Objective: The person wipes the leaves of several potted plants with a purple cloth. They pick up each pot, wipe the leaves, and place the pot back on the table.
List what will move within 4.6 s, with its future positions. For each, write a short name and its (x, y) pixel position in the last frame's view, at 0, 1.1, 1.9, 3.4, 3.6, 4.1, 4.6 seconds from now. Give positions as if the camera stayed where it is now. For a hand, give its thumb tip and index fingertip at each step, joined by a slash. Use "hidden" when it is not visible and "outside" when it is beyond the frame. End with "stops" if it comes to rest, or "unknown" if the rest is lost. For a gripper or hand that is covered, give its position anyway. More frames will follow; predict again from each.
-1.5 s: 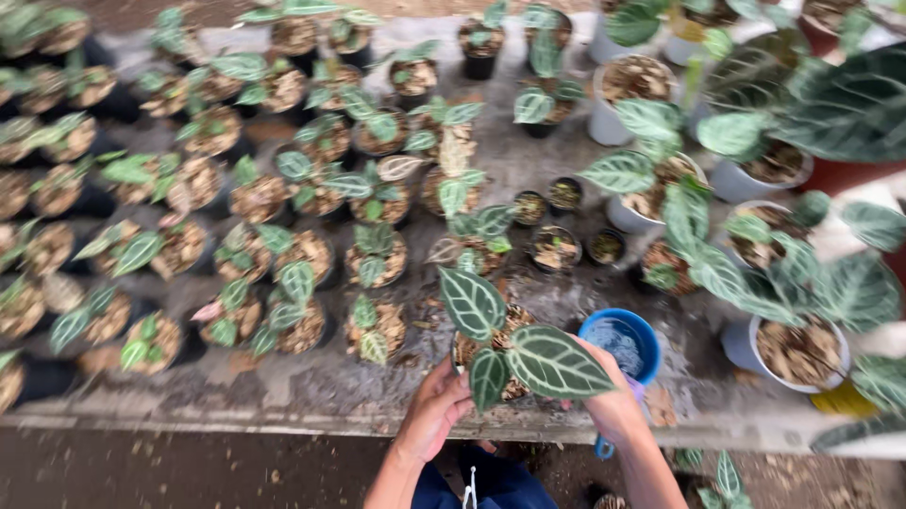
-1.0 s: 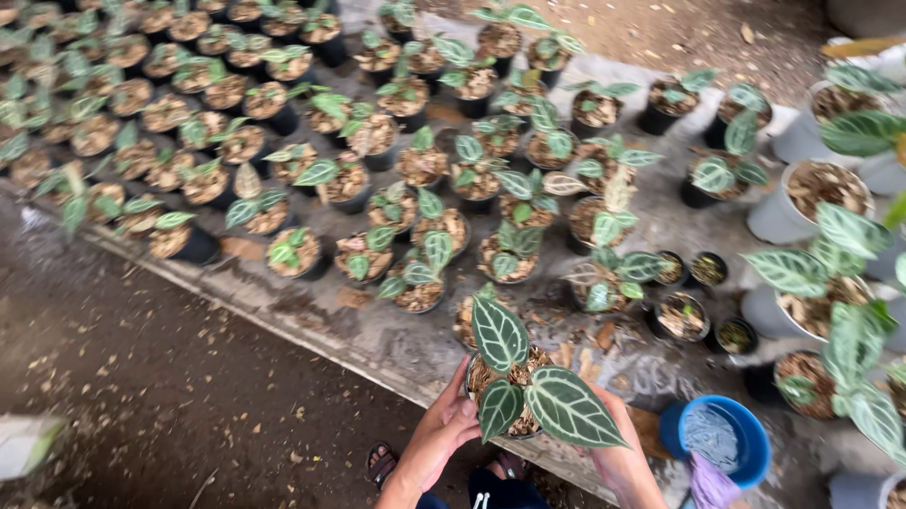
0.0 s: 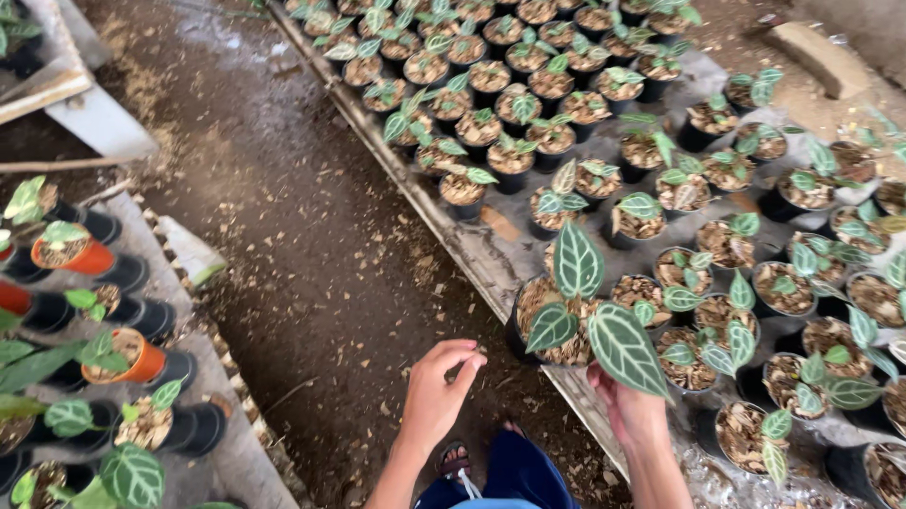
black pot with three large white-veined leaves: (555, 322) (510, 250) (543, 180) (717, 110) (707, 112) (700, 104) (695, 60)
left hand: (477, 360)/(478, 356) (455, 259)/(457, 258) (475, 131)/(489, 116) (622, 61)/(622, 52) (616, 63)/(618, 54) (596, 73)/(597, 67) (587, 74)/(586, 86)
right hand: (611, 349)/(601, 349) (552, 277)/(545, 272) (565, 234)/(558, 234) (731, 127)/(726, 130) (722, 129)/(720, 131) (710, 118)/(710, 117) (730, 102)/(723, 110)

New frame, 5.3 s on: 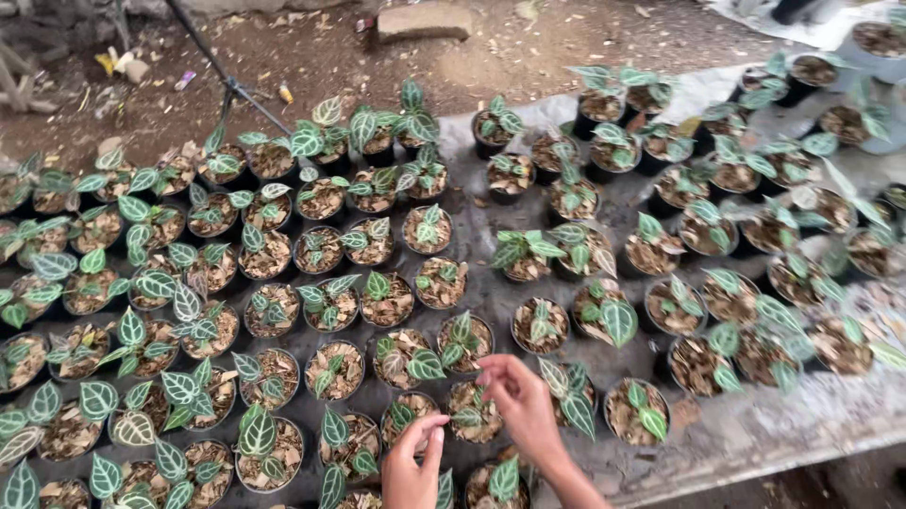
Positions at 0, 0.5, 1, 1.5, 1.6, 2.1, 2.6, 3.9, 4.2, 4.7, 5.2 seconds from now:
black pot with small bright green leaves: (637, 413) (637, 413) (637, 413) (637, 413) (637, 413) (637, 413) (616, 408) outside outside outside outside
left hand: (440, 426)/(444, 416) outside outside outside outside outside (620, 497)/(616, 485) (893, 438)/(811, 384) outside/(844, 389) (898, 387)/(848, 365) outside/(861, 343)
right hand: (491, 380)/(482, 367) (538, 488)/(528, 492) outside outside outside (665, 455)/(651, 446) (621, 401)/(615, 404) outside outside outside outside

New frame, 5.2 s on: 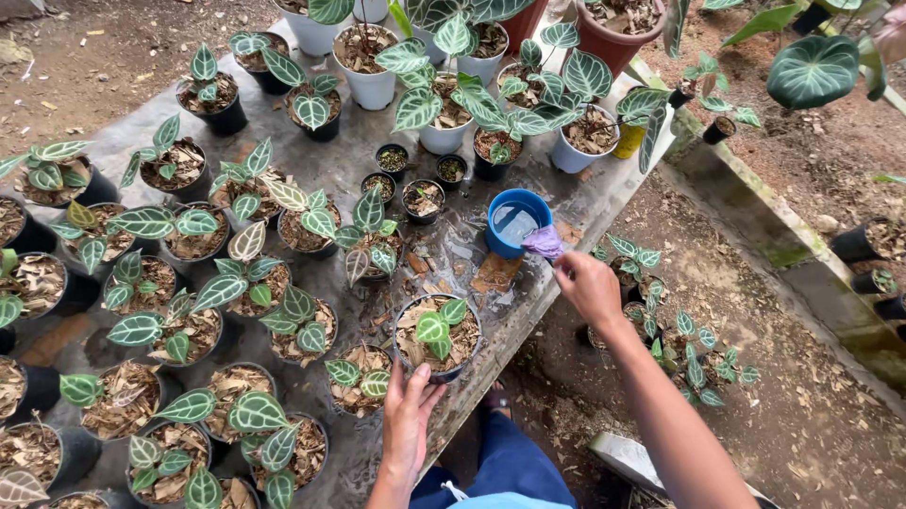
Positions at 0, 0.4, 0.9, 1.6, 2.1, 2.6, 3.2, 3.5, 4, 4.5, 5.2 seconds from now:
black pot with small bright green leaves: (436, 336) (458, 290) (484, 257) (483, 238) (456, 247) (440, 252) (435, 256) (442, 264) (430, 275) (439, 289) (436, 251)
purple cloth: (544, 243) (540, 251) (545, 224) (518, 208) (464, 238) (473, 253) (465, 254) (445, 229) (436, 232) (437, 241) (479, 239)
left hand: (423, 370)/(406, 345) (432, 347)/(420, 331) (442, 317)/(452, 318) (441, 296)/(447, 297) (418, 305)/(416, 296) (435, 297)/(399, 280) (415, 297)/(418, 292) (420, 304)/(425, 293) (417, 309)/(418, 293) (418, 322)/(424, 308) (429, 298)/(380, 290)
right hand: (557, 269)/(559, 266) (532, 244)/(527, 230) (551, 228)/(544, 227) (517, 212)/(517, 212) (467, 228)/(446, 236) (475, 244)/(458, 244) (474, 253)/(455, 234) (453, 220)/(429, 224) (445, 223)/(421, 227) (448, 235)/(423, 256) (468, 211)/(444, 228)

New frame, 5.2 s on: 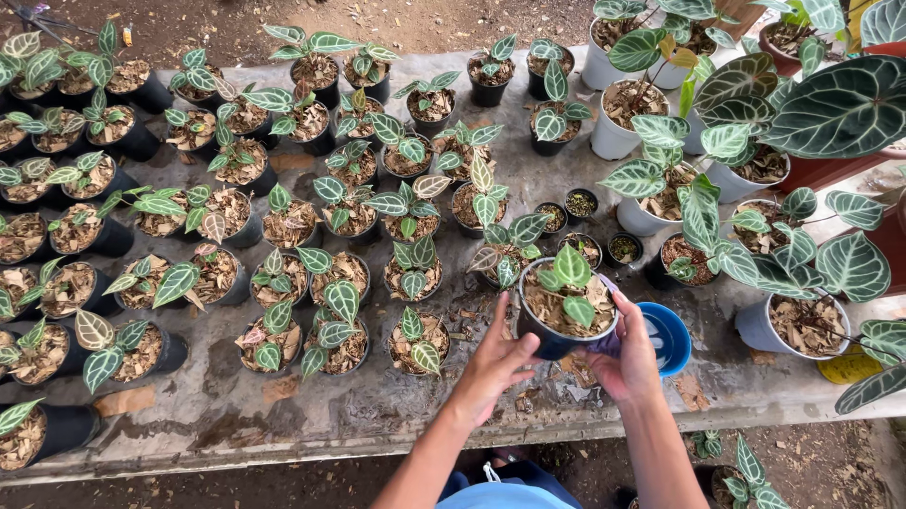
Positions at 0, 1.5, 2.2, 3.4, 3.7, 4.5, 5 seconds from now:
black pot with small bright green leaves: (566, 304) (530, 301) (528, 291) (520, 298) (532, 299) (546, 291) (527, 295)
purple cloth: (609, 328) (580, 313) (566, 263) (566, 323) (573, 322) (582, 267) (563, 335)
left hand: (529, 335)/(497, 298) (508, 323)/(514, 317) (509, 322)/(511, 298) (471, 303)/(467, 281) (504, 308)/(501, 289) (526, 315)/(507, 283) (506, 315)/(511, 299)
right hand: (619, 299)/(587, 295) (593, 308)/(576, 284) (579, 267)/(552, 261) (578, 281)/(547, 280) (588, 282)/(560, 273) (594, 255)/(566, 249) (578, 325)/(563, 304)

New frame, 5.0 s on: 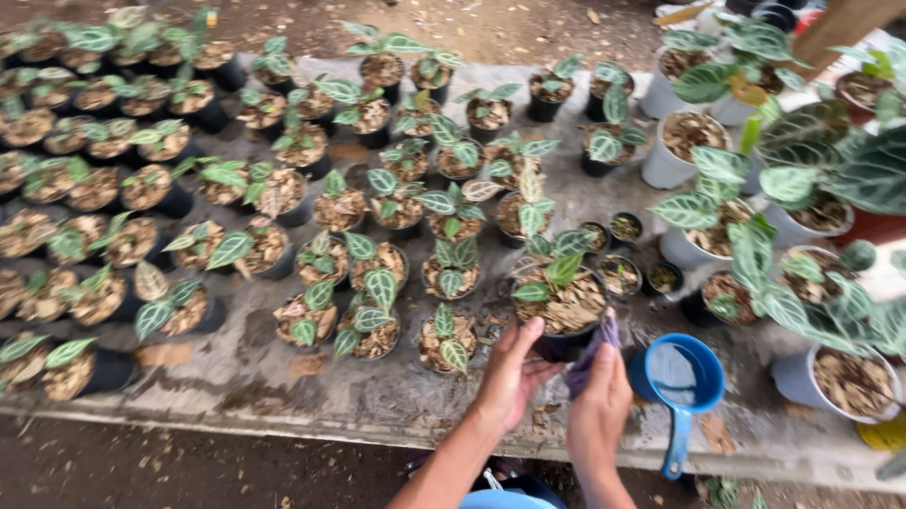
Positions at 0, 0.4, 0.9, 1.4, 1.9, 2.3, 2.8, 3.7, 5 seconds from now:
black pot with small bright green leaves: (561, 308) (558, 313) (564, 320) (561, 317) (554, 288) (526, 282) (492, 280) (409, 276) (384, 296)
purple cloth: (593, 353) (599, 291) (608, 334) (597, 328) (587, 322) (570, 294) (539, 268) (461, 276) (433, 317)
left hand: (538, 325)/(543, 311) (528, 327)/(538, 323) (525, 331)/(539, 335) (511, 315)/(512, 308) (560, 321)/(509, 281) (530, 307)/(493, 283) (492, 311)/(470, 284) (391, 305)/(384, 284) (362, 319)/(382, 318)
right hand: (610, 345)/(596, 323) (614, 277)/(584, 275) (625, 329)/(604, 306) (604, 286)/(576, 288) (607, 272)/(577, 262) (575, 267)/(553, 264) (538, 242)/(518, 241) (468, 256)/(453, 242) (438, 327)/(439, 295)

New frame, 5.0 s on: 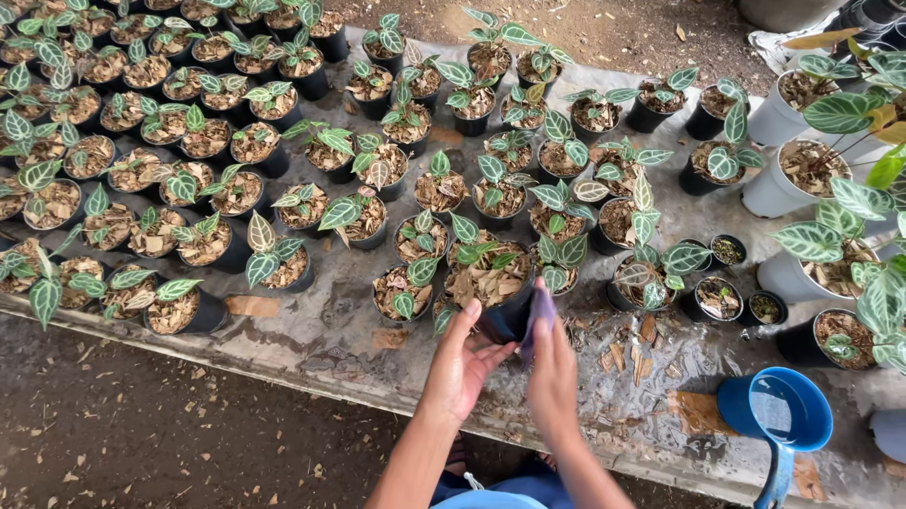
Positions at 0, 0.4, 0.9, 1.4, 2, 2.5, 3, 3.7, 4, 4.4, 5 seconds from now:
black pot with small bright green leaves: (491, 287) (496, 284) (500, 283) (513, 297) (555, 324) (603, 313) (640, 302) (675, 318) (658, 307) (644, 310) (624, 304)
purple cloth: (538, 315) (543, 284) (548, 288) (575, 322) (604, 358) (644, 358) (680, 333) (744, 320) (719, 334) (705, 313) (678, 316)
left hand: (472, 307)/(483, 309) (471, 305)/(486, 306) (470, 302)/(493, 310) (482, 313)/(502, 317) (507, 312)/(517, 289) (580, 321)/(575, 311) (619, 311)/(621, 317) (656, 332)/(650, 337) (641, 322)/(636, 326) (615, 321)/(616, 330) (592, 312)/(598, 321)
right hand: (546, 325)/(543, 294) (541, 295)/(545, 275) (553, 306)/(549, 281) (551, 283)/(542, 273) (616, 306)/(586, 303) (671, 332)/(645, 326) (677, 351)/(692, 324) (746, 327)/(745, 314) (716, 345)/(726, 330) (701, 320)/(705, 307) (677, 319)/(673, 298)

